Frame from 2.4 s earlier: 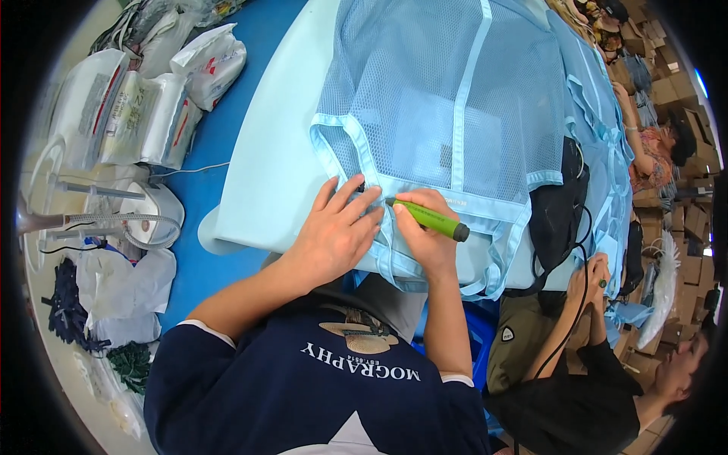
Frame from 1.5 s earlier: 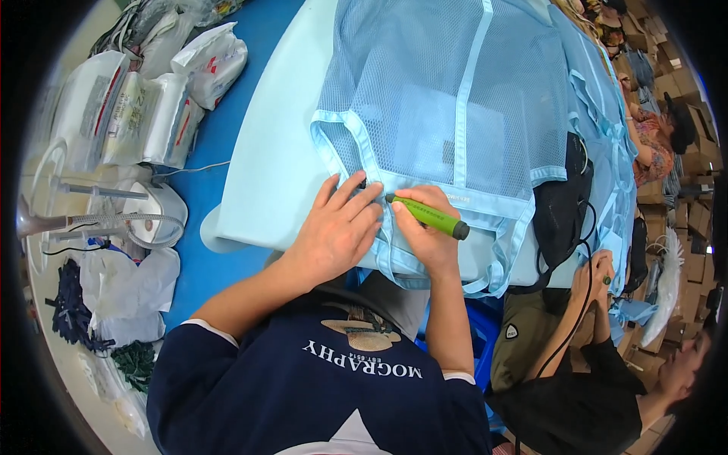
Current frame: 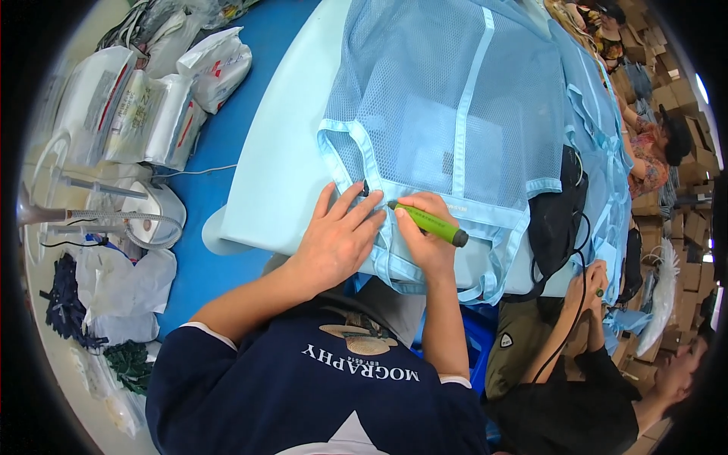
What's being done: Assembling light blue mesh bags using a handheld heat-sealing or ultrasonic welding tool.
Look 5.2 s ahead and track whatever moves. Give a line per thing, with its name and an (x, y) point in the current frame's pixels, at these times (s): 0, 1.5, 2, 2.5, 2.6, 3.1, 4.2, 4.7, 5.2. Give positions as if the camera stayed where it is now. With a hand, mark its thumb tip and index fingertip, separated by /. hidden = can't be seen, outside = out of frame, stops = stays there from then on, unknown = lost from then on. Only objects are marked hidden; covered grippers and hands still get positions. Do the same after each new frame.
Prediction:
right hand: (401, 212)/(404, 199) (395, 211)/(399, 198) (392, 214)/(400, 200) (391, 218)/(399, 204) (390, 218)/(397, 204) (389, 214)/(394, 202) (391, 219)/(397, 202) (389, 220)/(395, 203) (397, 216)/(402, 201)

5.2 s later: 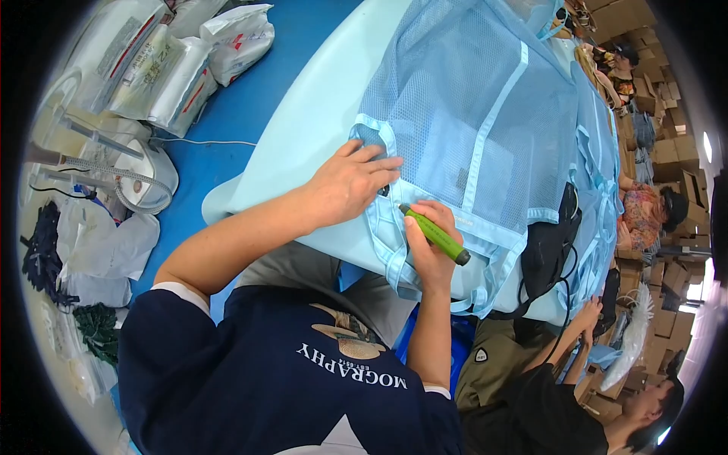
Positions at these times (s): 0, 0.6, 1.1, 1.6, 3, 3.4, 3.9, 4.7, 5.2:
left hand: (374, 188)/(393, 174) (371, 188)/(391, 174) (370, 186)/(391, 173) (369, 185)/(391, 172) (392, 190)/(390, 178) stops

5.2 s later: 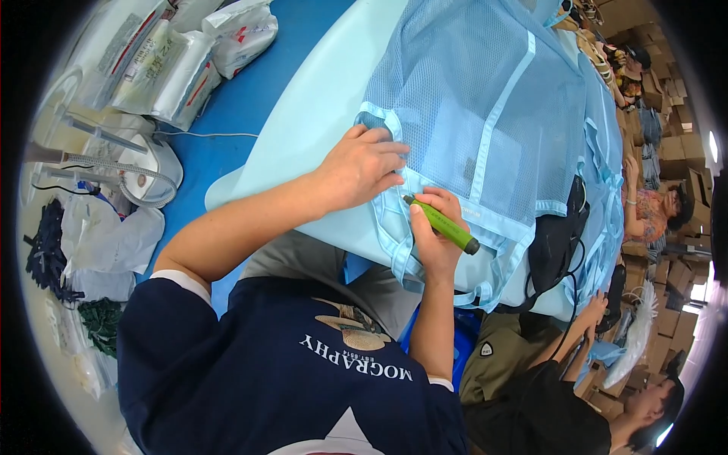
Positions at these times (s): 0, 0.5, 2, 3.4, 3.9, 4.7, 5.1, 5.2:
green handheld heat tool: (444, 225) (443, 224) (512, 263) (552, 168) (555, 219) (519, 231) (511, 216) (522, 225)
light blue mesh bag: (481, 125) (481, 125) (489, 136) (464, 118) (472, 126) (469, 131) (463, 132) (468, 134)
left hand: (396, 182)/(398, 167) (395, 181)/(398, 167) (384, 187)/(397, 188) (468, 166)/(483, 151) (554, 90)/(547, 90) (439, 215)/(479, 202) (460, 203)/(488, 195) (464, 182)/(489, 172)
right hand: (411, 208)/(419, 197) (410, 208)/(419, 196) (513, 256)/(519, 239) (551, 150)/(564, 149) (551, 192)/(557, 186) (508, 211)/(523, 201) (500, 206)/(513, 198) (509, 207)/(522, 198)

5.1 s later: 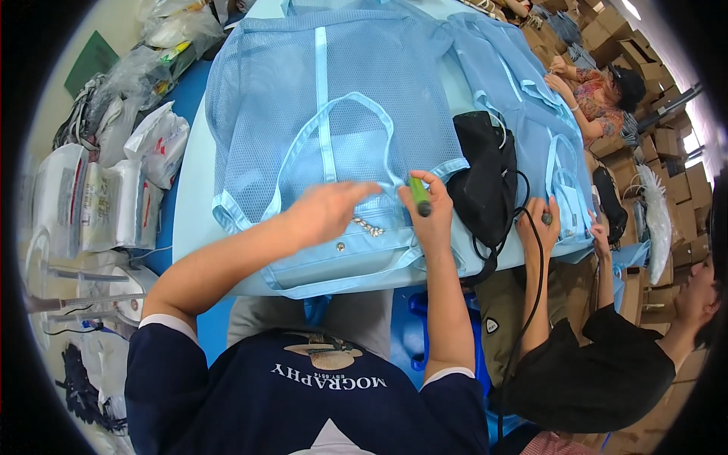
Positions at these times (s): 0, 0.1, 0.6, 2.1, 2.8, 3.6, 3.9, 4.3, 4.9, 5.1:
green handheld heat tool: (420, 196) (434, 198) (414, 178) (421, 179) stops
left hand: (355, 211)/(377, 190) (349, 191)/(369, 169) (359, 181)/(387, 151) (369, 216)/(386, 194) stops
right hand: (402, 193)/(414, 178) (409, 189)/(421, 173) (402, 170)/(417, 156) (392, 177)/(395, 179) (397, 177)/(398, 177) (395, 177)/(397, 177) (394, 176)/(396, 177) (392, 178)/(394, 178) (394, 175)/(396, 176) (395, 175)/(398, 174)

